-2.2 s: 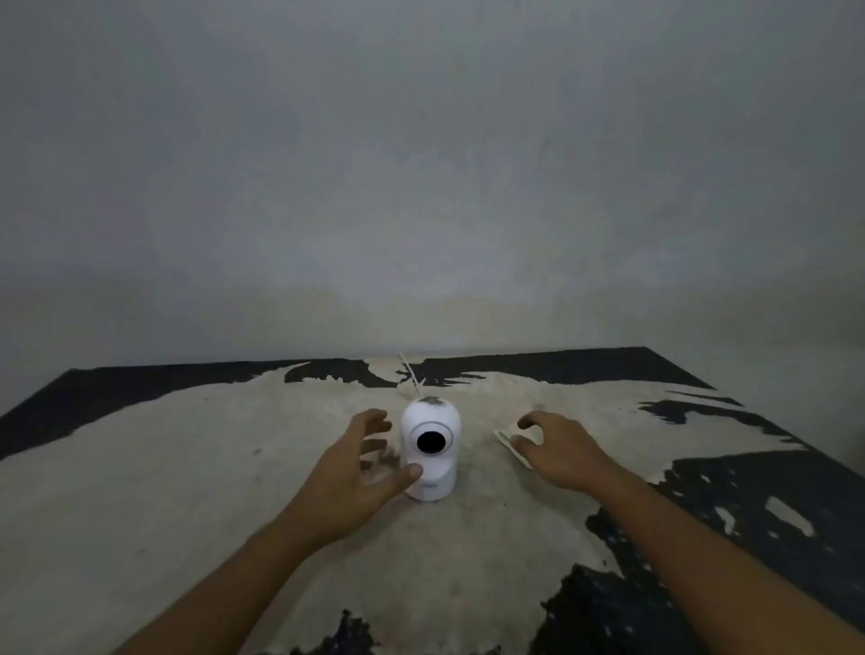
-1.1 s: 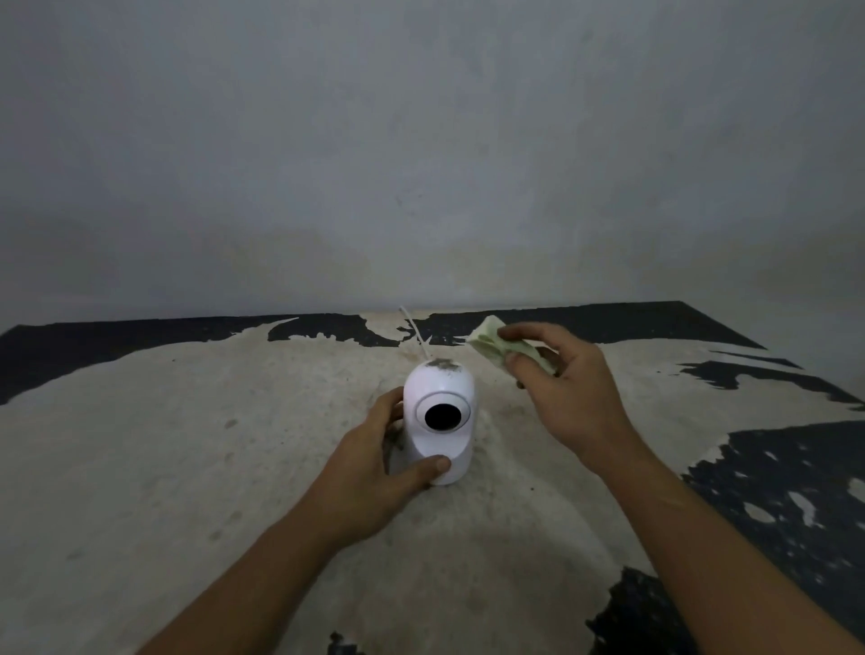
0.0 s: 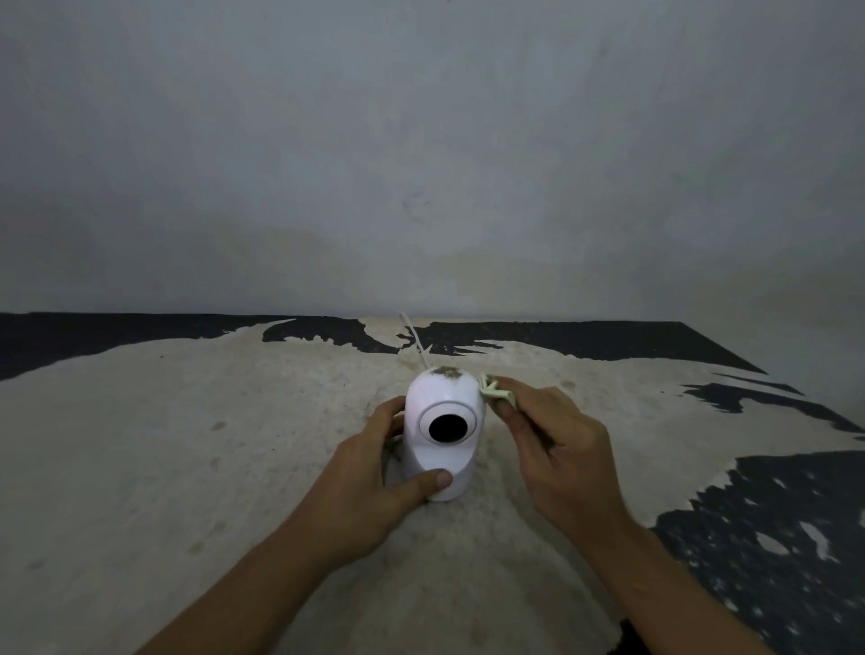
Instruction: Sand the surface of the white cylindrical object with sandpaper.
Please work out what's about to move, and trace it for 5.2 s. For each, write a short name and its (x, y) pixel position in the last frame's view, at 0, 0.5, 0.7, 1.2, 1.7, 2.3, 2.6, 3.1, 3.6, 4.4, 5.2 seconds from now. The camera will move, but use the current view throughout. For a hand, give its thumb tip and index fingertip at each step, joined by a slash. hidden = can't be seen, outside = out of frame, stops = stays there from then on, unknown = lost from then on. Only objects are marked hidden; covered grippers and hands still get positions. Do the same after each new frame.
pale green folded sandpaper: (497, 394) (490, 397) (472, 401) (463, 397) (471, 396) (490, 400) (493, 398) (470, 403) (498, 411) (461, 394) (494, 392)
right hand: (507, 411)/(501, 376) (507, 412)/(499, 369) (496, 415)/(474, 378) (495, 411)/(469, 373) (503, 406)/(480, 368) (508, 421)/(487, 386) (511, 409)/(499, 376) (462, 426)/(453, 389) (522, 419)/(499, 402) (464, 430)/(456, 392) (520, 402)/(493, 369)

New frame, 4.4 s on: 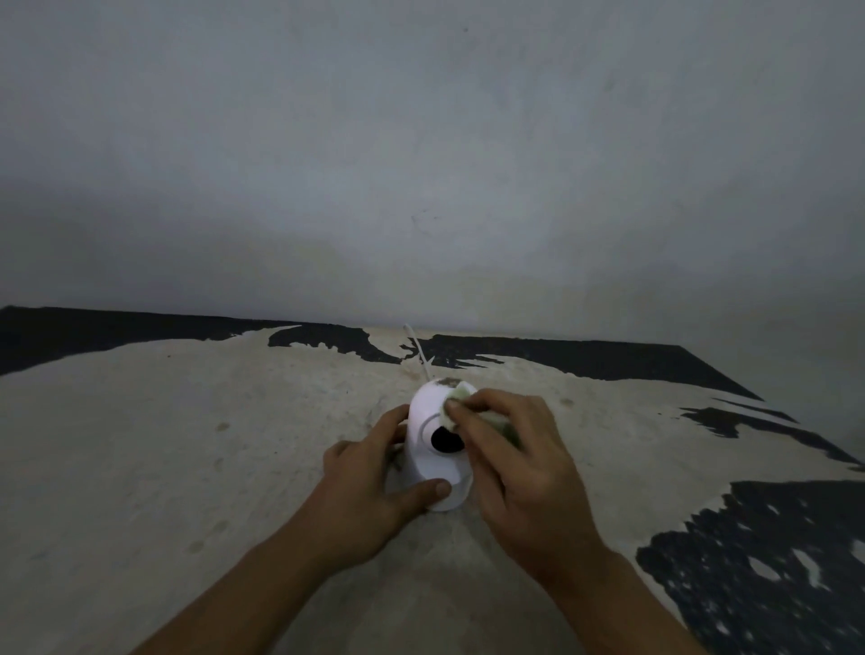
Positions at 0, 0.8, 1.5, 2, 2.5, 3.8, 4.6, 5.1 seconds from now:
pale green folded sandpaper: (465, 405) (496, 405) (490, 400) (500, 422) (498, 394) (484, 392) (467, 396) (450, 409)
left hand: (455, 487)/(427, 405) (453, 485)/(423, 403) (455, 486)/(422, 402) (456, 488)/(426, 404) (457, 483)/(426, 401) (451, 476)/(418, 400) (453, 474)/(415, 400) (452, 473)/(409, 392)
right hand: (466, 440)/(460, 403) (521, 416)/(496, 383) (491, 413)/(481, 382) (484, 421)/(485, 381) (503, 411)/(490, 375) (497, 411)/(479, 382) (488, 413)/(470, 380) (476, 424)/(455, 393)

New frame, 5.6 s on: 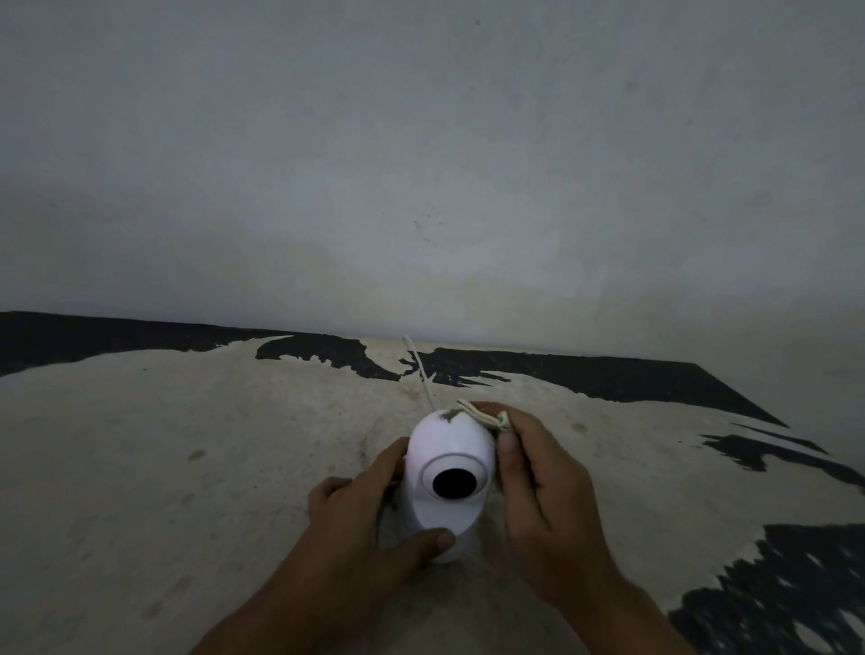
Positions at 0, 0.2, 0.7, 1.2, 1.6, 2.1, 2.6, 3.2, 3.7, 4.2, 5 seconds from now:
white cylindrical security camera: (449, 485) (449, 485) (448, 486) (448, 485) (449, 486) (435, 487) (429, 488) (436, 487) (429, 490) (422, 496) (443, 486)
pale green folded sandpaper: (485, 419) (492, 421) (485, 412) (485, 410) (487, 416) (469, 463) (471, 467) (458, 461) (446, 463) (455, 445) (474, 442)
left hand: (453, 521)/(408, 422) (455, 524)/(411, 421) (459, 529)/(419, 431) (455, 540)/(413, 425) (457, 532)/(412, 423) (464, 551)/(424, 431) (461, 546)/(432, 442) (462, 532)/(422, 424) (460, 529)/(426, 429) (462, 539)/(430, 431) (455, 526)/(413, 425)
right hand: (507, 440)/(477, 413) (517, 438)/(483, 413) (506, 427)/(474, 423) (511, 424)/(479, 422) (507, 436)/(477, 413) (474, 461)/(474, 423) (457, 470)/(471, 436) (478, 460)/(466, 432) (456, 474)/(439, 446) (438, 494)/(422, 455) (501, 442)/(482, 417)

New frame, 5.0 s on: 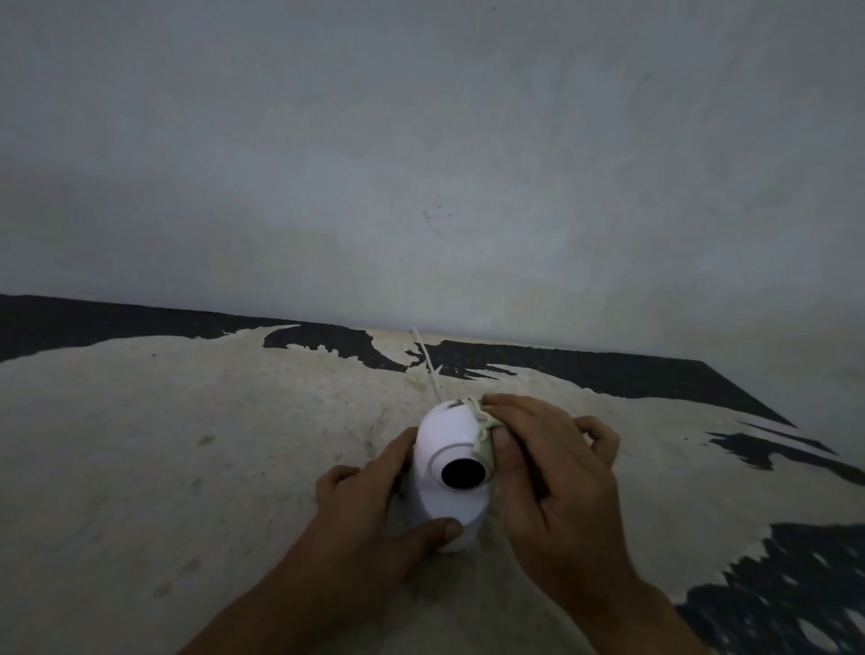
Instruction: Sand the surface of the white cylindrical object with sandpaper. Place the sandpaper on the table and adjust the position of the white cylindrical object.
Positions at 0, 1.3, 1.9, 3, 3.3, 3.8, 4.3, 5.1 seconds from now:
white cylindrical security camera: (451, 475) (431, 490) (444, 476) (428, 486) (453, 475) hidden hidden (457, 476)
pale green folded sandpaper: (484, 432) (438, 439) (453, 422) (446, 422) (494, 420) (485, 395) (499, 433) (522, 495)
left hand: (463, 516)/(422, 415) (476, 555)/(426, 423) (469, 535)/(435, 424) (482, 549)/(403, 406) (466, 508)/(401, 399) (443, 495)/(380, 387) (449, 502)/(378, 390) (467, 511)/(387, 392)
right hand: (511, 433)/(492, 408) (451, 454)/(429, 425) (482, 419)/(446, 409) (438, 441)/(411, 423) (508, 420)/(477, 387) (403, 453)/(403, 452) (391, 450)/(405, 459) (517, 475)/(493, 435)

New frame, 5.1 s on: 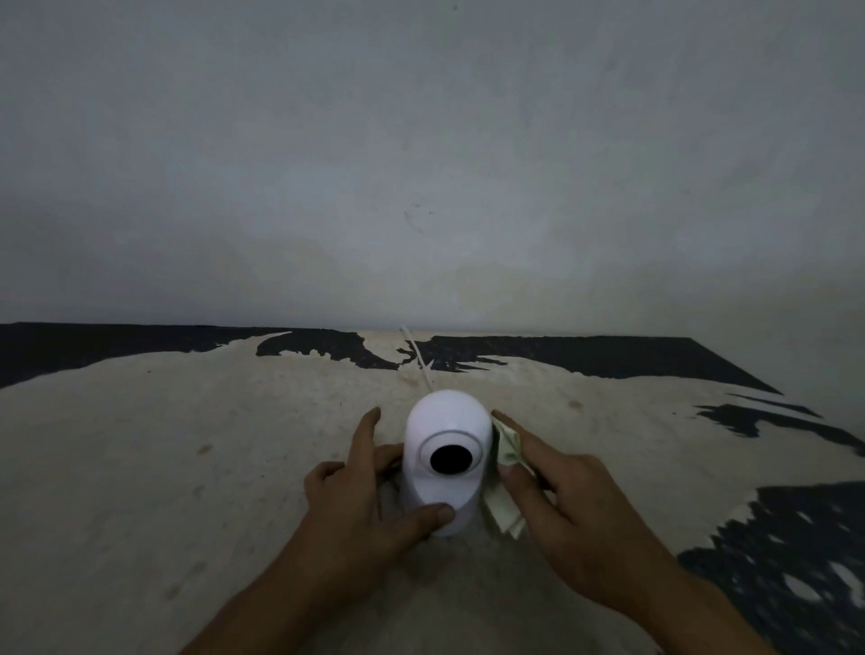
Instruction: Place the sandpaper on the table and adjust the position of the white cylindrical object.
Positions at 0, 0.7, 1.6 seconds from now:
pale green folded sandpaper: (506, 475) (552, 486) (580, 493)
left hand: (457, 495)/(375, 389) (457, 507)/(381, 396) (447, 509)/(409, 427)
right hand: (501, 458)/(478, 421) (556, 442)/(548, 444) (442, 494)/(460, 421)

